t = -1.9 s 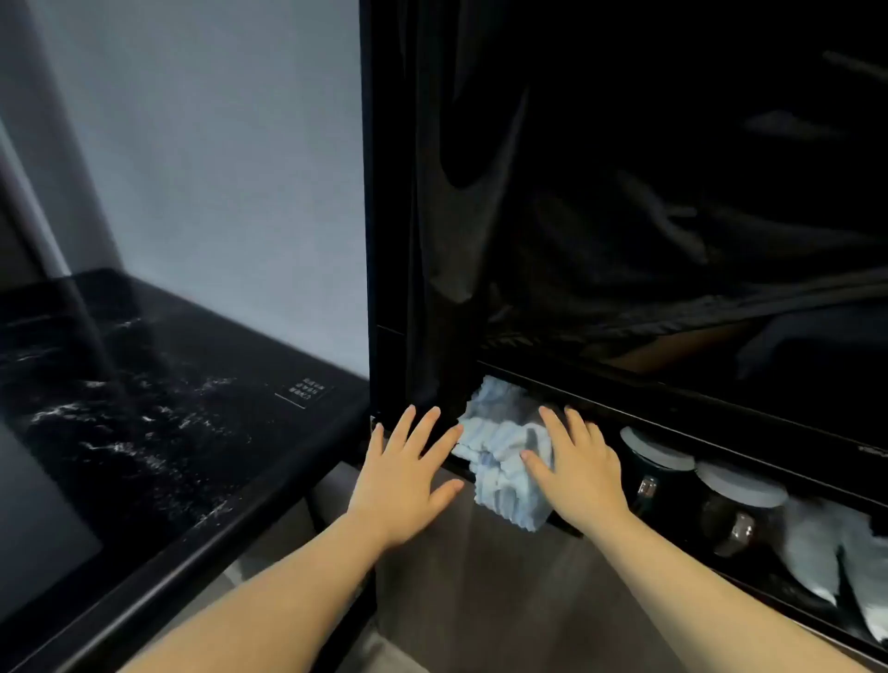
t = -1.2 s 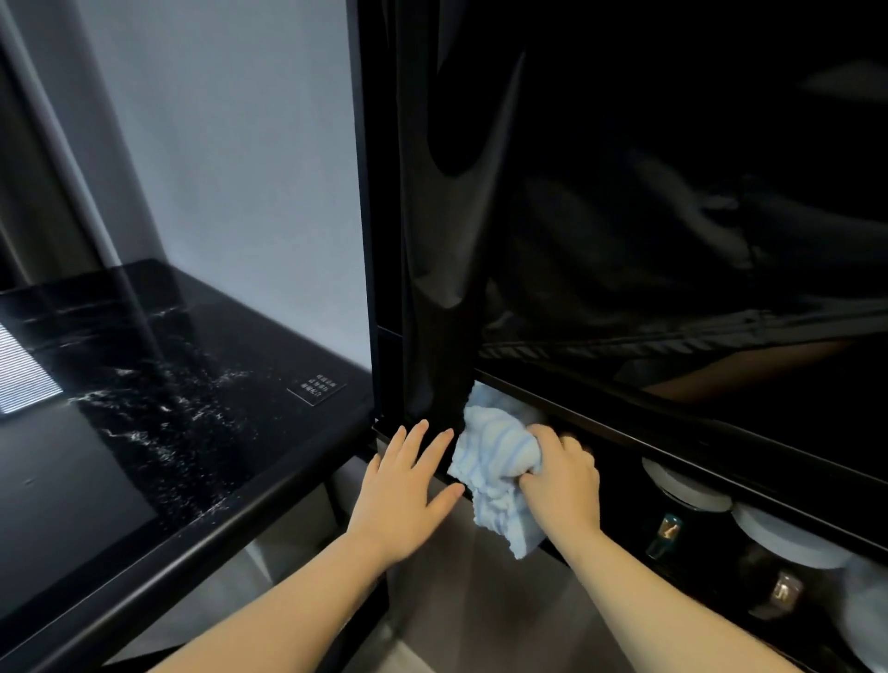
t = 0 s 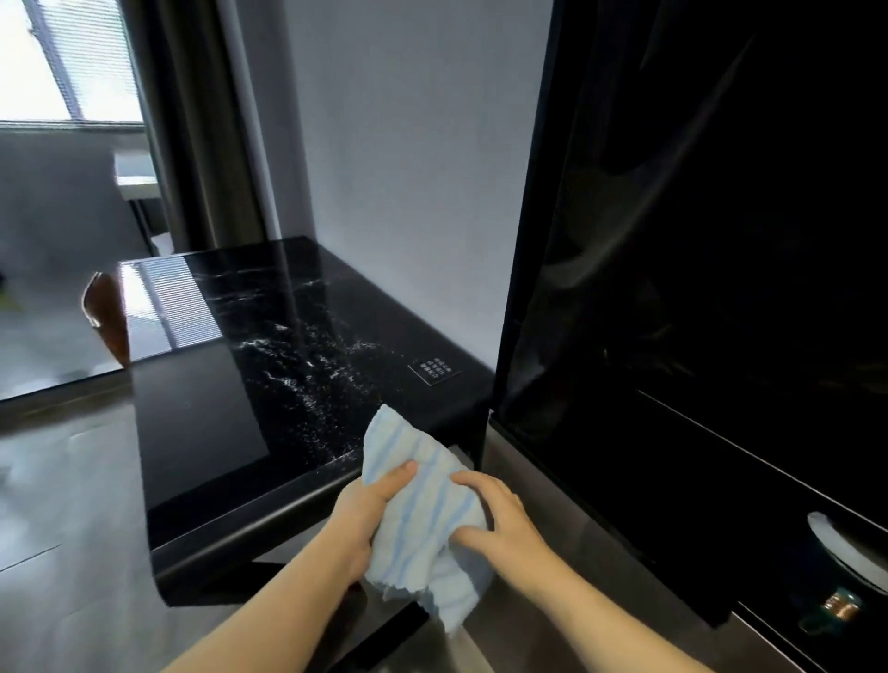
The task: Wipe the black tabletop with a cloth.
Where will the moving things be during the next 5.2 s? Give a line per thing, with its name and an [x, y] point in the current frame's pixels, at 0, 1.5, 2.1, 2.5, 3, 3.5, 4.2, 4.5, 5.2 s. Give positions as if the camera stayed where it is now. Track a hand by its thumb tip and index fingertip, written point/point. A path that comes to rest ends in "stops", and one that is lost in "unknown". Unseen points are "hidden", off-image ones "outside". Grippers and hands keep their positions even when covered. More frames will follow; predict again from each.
light blue striped cloth: [423, 516] [402, 385] [458, 380] [434, 392] [425, 389] [461, 392] [447, 412] [476, 394] [445, 405]
left hand: [420, 466]/[420, 473] [302, 395]/[304, 370] [378, 393]/[366, 370] [378, 400]/[368, 373] [376, 402]/[369, 373] [375, 401]/[368, 374] [372, 400]/[365, 373] [372, 400]/[366, 375] [364, 403]/[362, 378]
right hand: [449, 534]/[441, 479] [417, 385]/[422, 353] [446, 371]/[460, 356] [427, 390]/[434, 380] [420, 387]/[418, 386] [452, 380]/[475, 376] [449, 408]/[465, 398] [482, 373]/[499, 379] [445, 396]/[449, 392]

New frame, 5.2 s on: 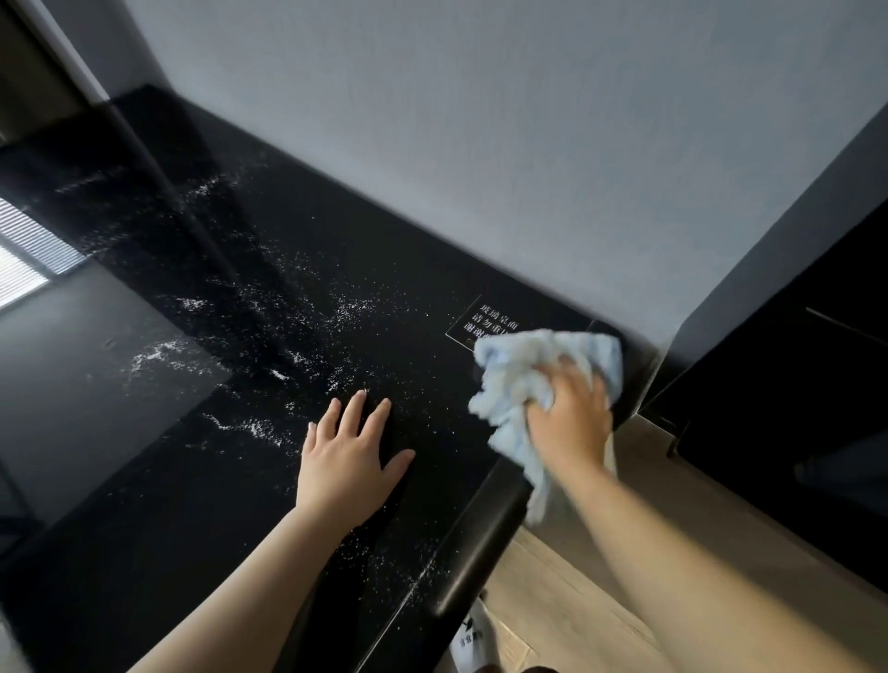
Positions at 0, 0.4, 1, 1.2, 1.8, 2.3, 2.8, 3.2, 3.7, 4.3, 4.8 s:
light blue striped cloth: [541, 402] [511, 437] [494, 465] [420, 568] [403, 605] [449, 532] [456, 530] [476, 524] [480, 522] [578, 361] [510, 455]
left hand: [412, 440]/[385, 386] [409, 443]/[382, 388] [369, 500]/[370, 435] [337, 540]/[351, 474] [321, 556]/[340, 491] [317, 568]/[341, 502] [322, 564]/[340, 510] [334, 550]/[350, 488] [403, 495]/[414, 426] [463, 424]/[462, 365] [453, 428]/[455, 375]
right hand: [535, 387]/[532, 370] [504, 438]/[489, 420] [493, 461]/[475, 444] [420, 557]/[397, 560] [399, 607]/[396, 559] [444, 521]/[429, 507] [437, 529]/[441, 511] [456, 508]/[476, 483] [460, 506]/[487, 470] [564, 351]/[590, 328] [496, 455]/[517, 418]

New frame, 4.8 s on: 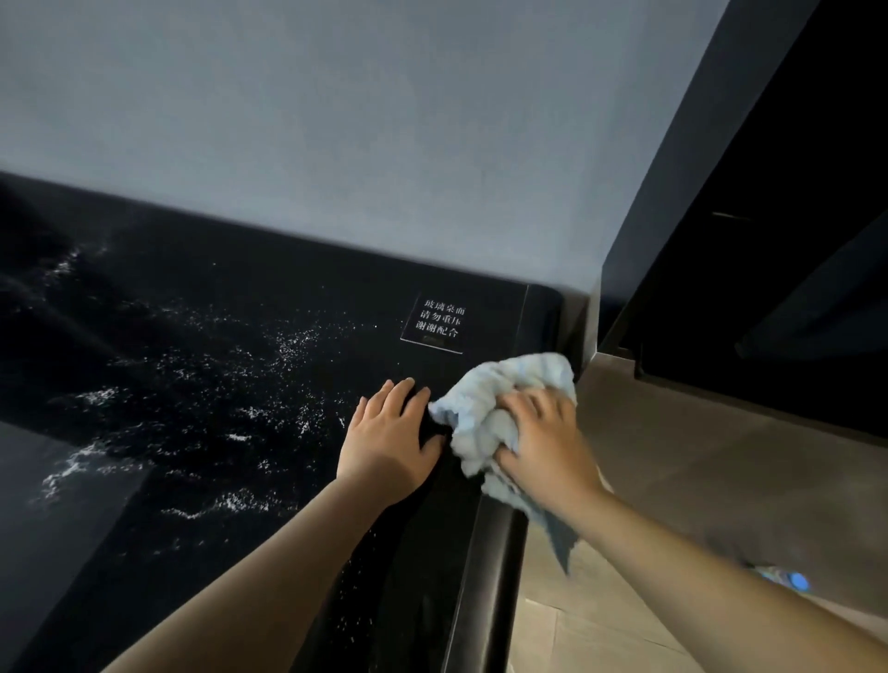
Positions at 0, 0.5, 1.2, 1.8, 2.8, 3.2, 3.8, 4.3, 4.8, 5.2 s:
light blue striped cloth: [502, 430] [490, 500] outside outside [484, 608] outside [491, 602] [433, 631] [539, 568] [509, 491]
left hand: [442, 425]/[425, 374] [403, 487]/[410, 434] outside outside [289, 548]/[309, 524] [304, 604]/[327, 501] [308, 603]/[327, 501] [301, 589]/[323, 504] [294, 592]/[319, 505] [296, 573]/[328, 493]
right hand: [491, 435]/[497, 394] [472, 513]/[475, 472] outside outside [478, 601]/[504, 535] [578, 646]/[598, 596] [499, 618]/[500, 548] [409, 631]/[421, 562] [528, 547]/[575, 503] [493, 475]/[528, 428]

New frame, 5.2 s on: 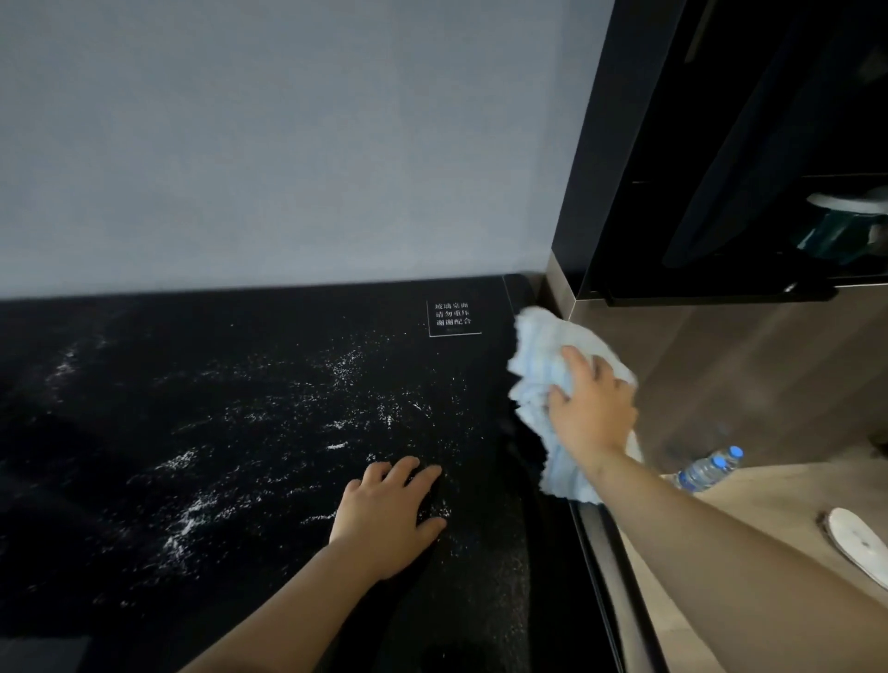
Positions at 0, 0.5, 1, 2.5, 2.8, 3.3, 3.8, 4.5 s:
light blue striped cloth: [569, 395] [515, 348] [485, 304] [500, 311] [486, 353] [492, 334] [495, 390] [537, 471]
left hand: [446, 509]/[440, 450] [399, 391]/[382, 341] [383, 365]/[362, 332] [370, 363]/[359, 340] [372, 363]/[359, 336] [371, 363]/[360, 335] [361, 423]/[346, 385] [374, 530]/[352, 481]
right hand: [555, 388]/[565, 350] [503, 331]/[503, 301] [460, 307]/[457, 285] [471, 304]/[473, 282] [453, 360]/[457, 352] [456, 336]/[466, 328] [455, 384]/[463, 375] [505, 447]/[513, 431]

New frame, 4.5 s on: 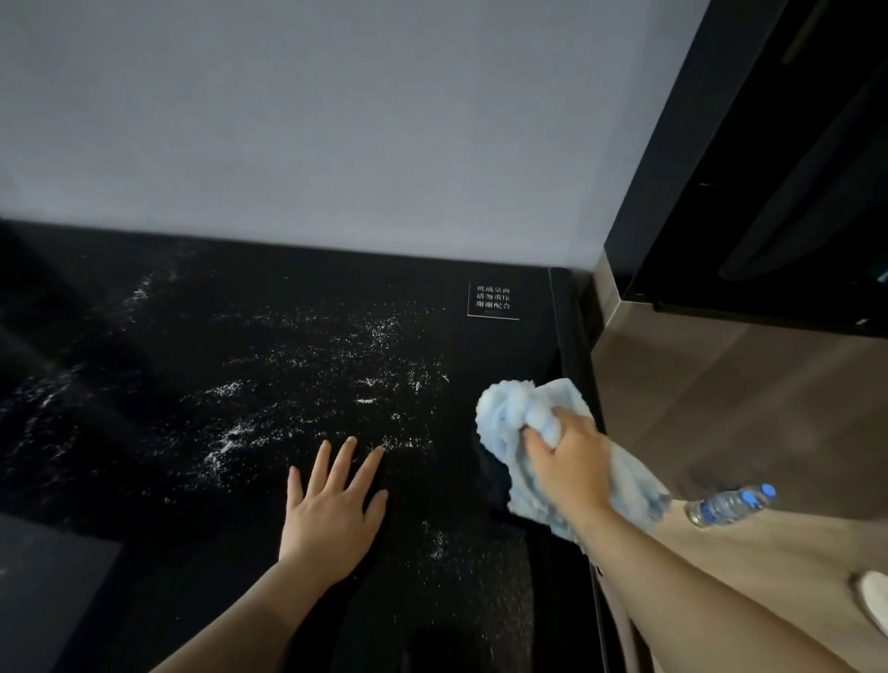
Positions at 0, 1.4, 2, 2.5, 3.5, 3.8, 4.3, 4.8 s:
light blue striped cloth: [552, 455] [566, 428] [525, 590] outside outside outside [475, 657] [482, 555]
left hand: [389, 480]/[375, 434] [384, 492]/[379, 442] [386, 495]/[379, 447] [327, 550]/[354, 498] [277, 643]/[306, 570] [284, 620]/[315, 563] [268, 554]/[304, 512] [314, 468]/[342, 435]
right hand: [525, 426]/[535, 415] [533, 408]/[532, 393] [480, 624]/[485, 582] outside outside outside/[388, 629] [416, 613]/[471, 575] [475, 484]/[492, 479]

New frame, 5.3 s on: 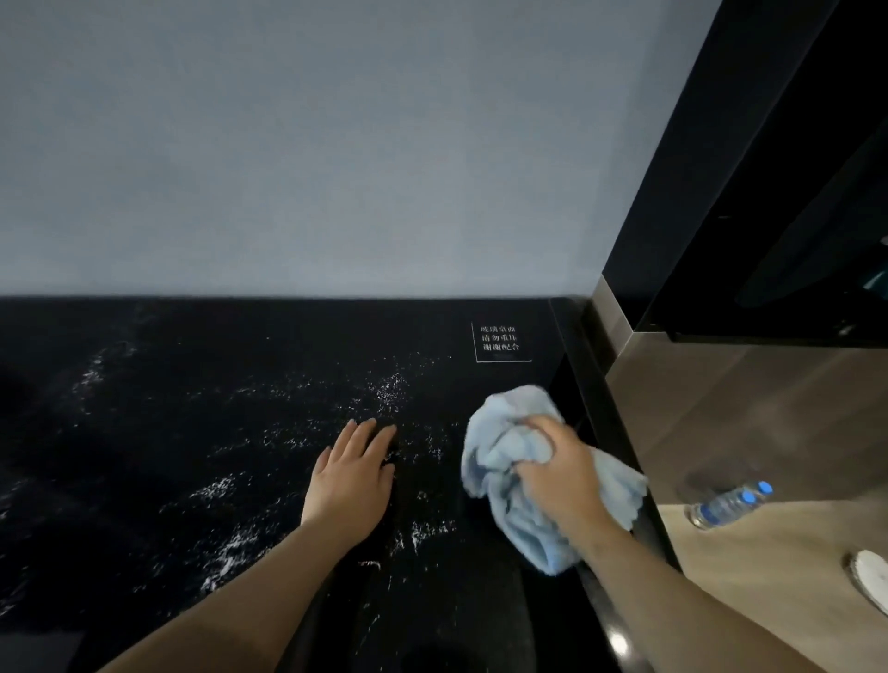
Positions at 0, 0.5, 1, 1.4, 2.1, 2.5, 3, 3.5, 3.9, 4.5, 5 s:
light blue striped cloth: [534, 475] [542, 382] [522, 341] [441, 354] [455, 350] [434, 371] [425, 389] [448, 396] [441, 427] [534, 415] [499, 440]
left hand: [390, 452]/[388, 411] [378, 402]/[370, 361] [357, 383]/[338, 350] [352, 382]/[338, 349] [351, 381]/[339, 350] [349, 385]/[338, 352] [346, 386]/[337, 353] [342, 389]/[339, 355] [341, 414]/[342, 380] [345, 444]/[346, 405] [342, 445]/[345, 408]
right hand: [518, 449]/[510, 422] [611, 343]/[600, 324] [507, 312]/[520, 303] [416, 339]/[414, 327] [429, 326]/[428, 321] [393, 371]/[386, 357] [397, 387]/[384, 386] [424, 404]/[405, 378] [412, 431]/[395, 400] [501, 397]/[500, 379] [455, 435]/[463, 408]

